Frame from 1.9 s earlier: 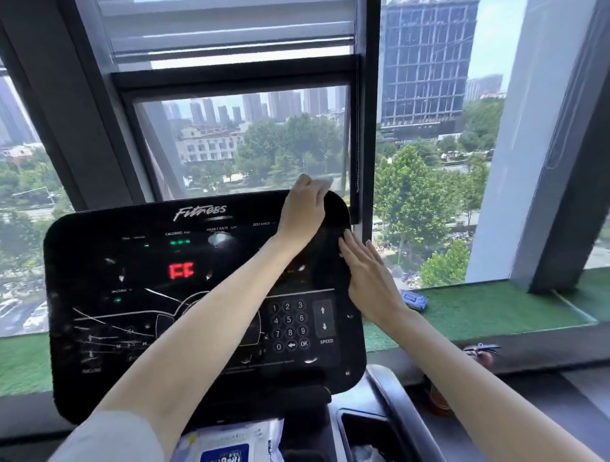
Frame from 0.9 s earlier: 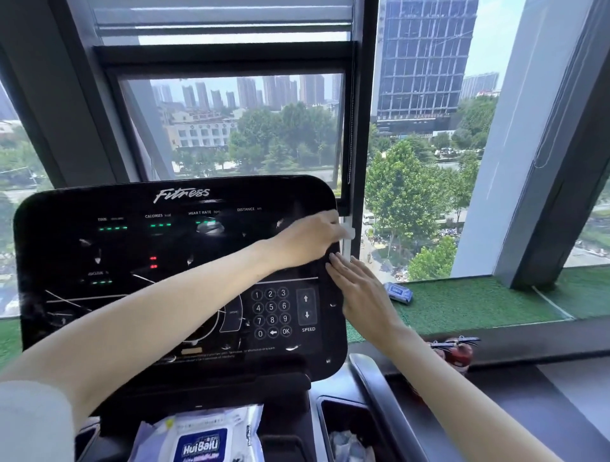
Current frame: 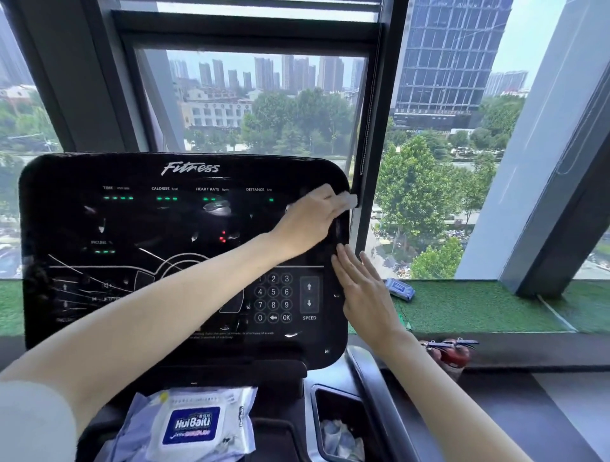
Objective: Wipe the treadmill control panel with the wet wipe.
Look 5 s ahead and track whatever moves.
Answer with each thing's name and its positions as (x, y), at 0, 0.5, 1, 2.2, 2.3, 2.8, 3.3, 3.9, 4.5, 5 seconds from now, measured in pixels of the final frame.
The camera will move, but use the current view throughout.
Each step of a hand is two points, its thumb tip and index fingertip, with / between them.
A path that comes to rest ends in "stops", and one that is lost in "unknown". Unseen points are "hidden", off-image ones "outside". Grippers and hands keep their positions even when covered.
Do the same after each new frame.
white wet wipe: (348, 200) (356, 254) (352, 218) (354, 289) (355, 301) (350, 270) (349, 350) (340, 367) (331, 359) (256, 350)
left hand: (344, 206)/(357, 198) (345, 255)/(358, 258) (343, 222)/(356, 217) (339, 289)/(360, 287) (337, 301)/(359, 302) (334, 282)/(354, 277) (324, 347)/(348, 351) (315, 357)/(328, 364) (310, 356)/(319, 364) (245, 348)/(258, 347)
right hand: (358, 296)/(339, 257) (363, 310)/(346, 278) (370, 336)/(345, 305) (359, 358)/(338, 327) (358, 360)/(338, 327) (367, 359)/(362, 331) (365, 358)/(369, 328) (365, 365)/(359, 326) (363, 365)/(358, 328) (295, 371)/(284, 334)

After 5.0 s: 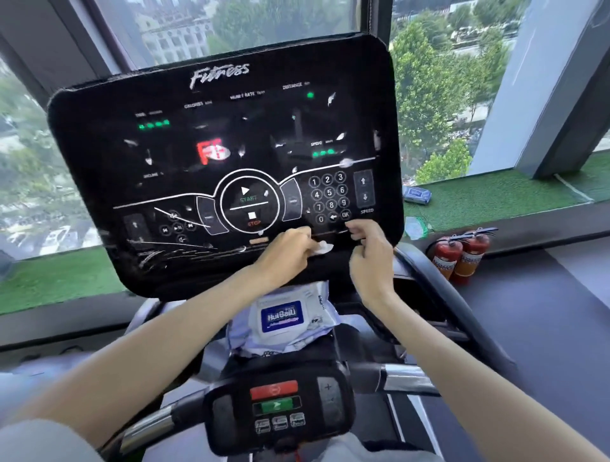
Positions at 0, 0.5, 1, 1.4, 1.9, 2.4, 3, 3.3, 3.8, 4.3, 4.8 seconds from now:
white wet wipe: (322, 248) (221, 266) (149, 284) (81, 280) (82, 275) (107, 227) (102, 126) (116, 125) (152, 135) (100, 125) (166, 179)
left hand: (313, 248)/(322, 246) (207, 269)/(221, 266) (133, 292)/(148, 284) (76, 288)/(88, 292) (76, 286)/(83, 279) (95, 228)/(109, 217) (115, 153)/(106, 117) (116, 150)/(108, 114) (147, 151)/(150, 126) (103, 152)/(96, 121) (161, 198)/(162, 166)
right hand: (365, 255)/(348, 226) (254, 281)/(229, 262) (184, 302)/(165, 284) (181, 306)/(167, 285) (174, 294)/(161, 281) (109, 222)/(117, 219) (208, 190)/(179, 142) (216, 195)/(184, 146) (214, 193)/(180, 143) (227, 205)/(195, 153) (227, 199)/(193, 152)

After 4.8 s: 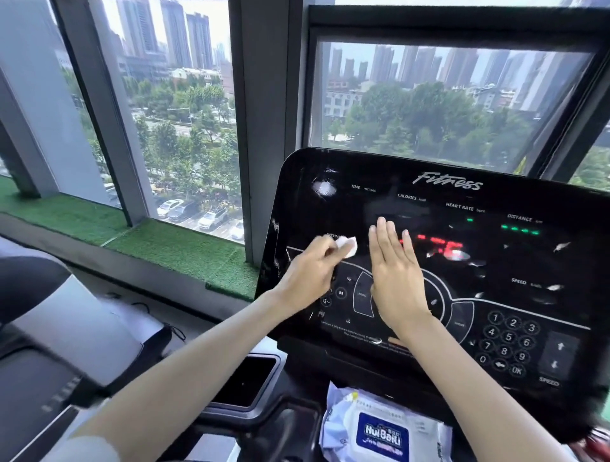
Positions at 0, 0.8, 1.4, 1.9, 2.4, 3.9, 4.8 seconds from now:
white wet wipe: (347, 246) (360, 240) (347, 178) (411, 214) (425, 231) (322, 211) (377, 192)
left hand: (332, 258)/(351, 234) (346, 255)/(365, 232) (342, 198)/(351, 176) (398, 230)/(419, 207) (405, 240)/(429, 227) (320, 226)/(321, 204) (370, 213)/(386, 185)
right hand: (387, 286)/(382, 233) (397, 275)/(379, 230) (455, 307)/(448, 248) (454, 308)/(447, 252) (455, 298)/(445, 251) (449, 297)/(442, 249) (454, 294)/(444, 249)

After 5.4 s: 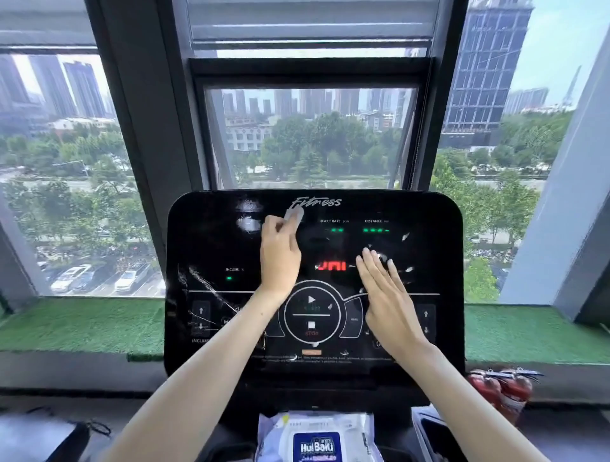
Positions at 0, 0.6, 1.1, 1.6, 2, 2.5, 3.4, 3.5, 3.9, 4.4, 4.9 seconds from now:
white wet wipe: (295, 214) (346, 245) (299, 230) (356, 286) (361, 297) (343, 234) (398, 260) (369, 227) (381, 211) (424, 238) (425, 244)
left hand: (291, 230)/(298, 206) (326, 253)/(348, 242) (293, 247)/(301, 231) (326, 295)/(356, 280) (328, 298)/(362, 294) (326, 251)/(344, 236) (375, 269)/(394, 255) (359, 242)/(370, 227) (369, 223)/(383, 207) (409, 239)/(427, 236) (407, 253)/(434, 242)
right hand: (383, 304)/(364, 258) (386, 315)/(377, 273) (383, 313)/(377, 272) (391, 315)/(376, 271) (393, 312)/(374, 269) (399, 312)/(385, 253) (429, 321)/(416, 283) (431, 324)/(416, 288) (433, 328)/(417, 291) (435, 329)/(420, 291) (435, 324)/(417, 285)

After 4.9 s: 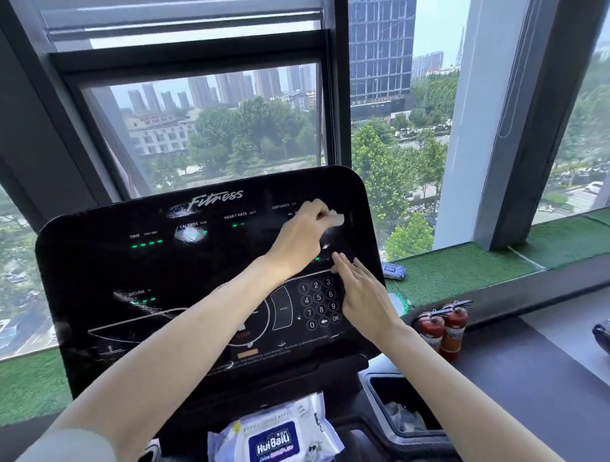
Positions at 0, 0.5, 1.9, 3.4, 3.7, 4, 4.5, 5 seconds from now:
white wet wipe: (335, 218) (352, 266) (261, 214) (135, 316) (196, 339) (196, 354) (190, 358) (106, 353)
left hand: (320, 231)/(342, 215) (324, 267)/(358, 260) (254, 239)/(267, 212) (123, 344)/(128, 311) (180, 350)/(196, 333) (188, 363)/(199, 348) (174, 377)/(188, 350) (96, 373)/(102, 353)
right hand: (358, 292)/(336, 260) (367, 317)/(350, 292) (345, 311)/(330, 282) (241, 418)/(216, 372) (243, 423)/(220, 374) (240, 424)/(221, 376) (243, 417)/(219, 373) (244, 413)/(222, 374)

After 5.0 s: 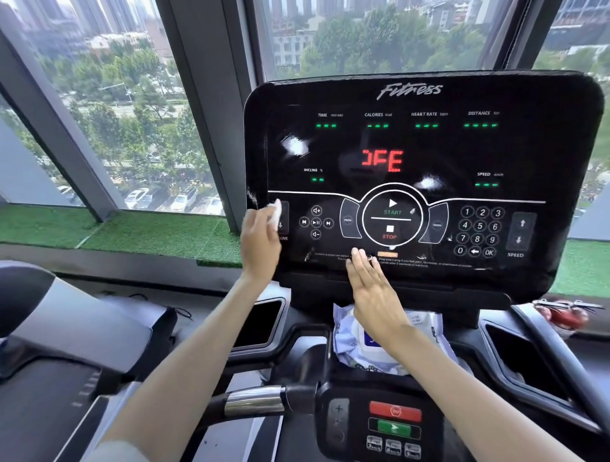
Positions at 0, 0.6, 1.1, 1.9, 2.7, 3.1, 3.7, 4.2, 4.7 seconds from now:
white wet wipe: (275, 213) (330, 248) (380, 247) (405, 252) (388, 252) (381, 200) (416, 249) (412, 196) (429, 204)
left hand: (267, 226)/(273, 213) (319, 255)/(325, 250) (364, 261)/(372, 254) (394, 263)/(400, 260) (356, 250)/(390, 250) (363, 213)/(381, 199) (376, 244)/(418, 244) (405, 208)/(412, 197) (394, 224)/(428, 203)
right hand: (371, 300)/(359, 263) (366, 303)/(356, 261) (416, 318)/(404, 278) (419, 324)/(405, 279) (419, 325)/(408, 286) (420, 327)/(408, 288) (418, 330)/(407, 289) (426, 326)/(409, 281) (457, 323)/(451, 287)

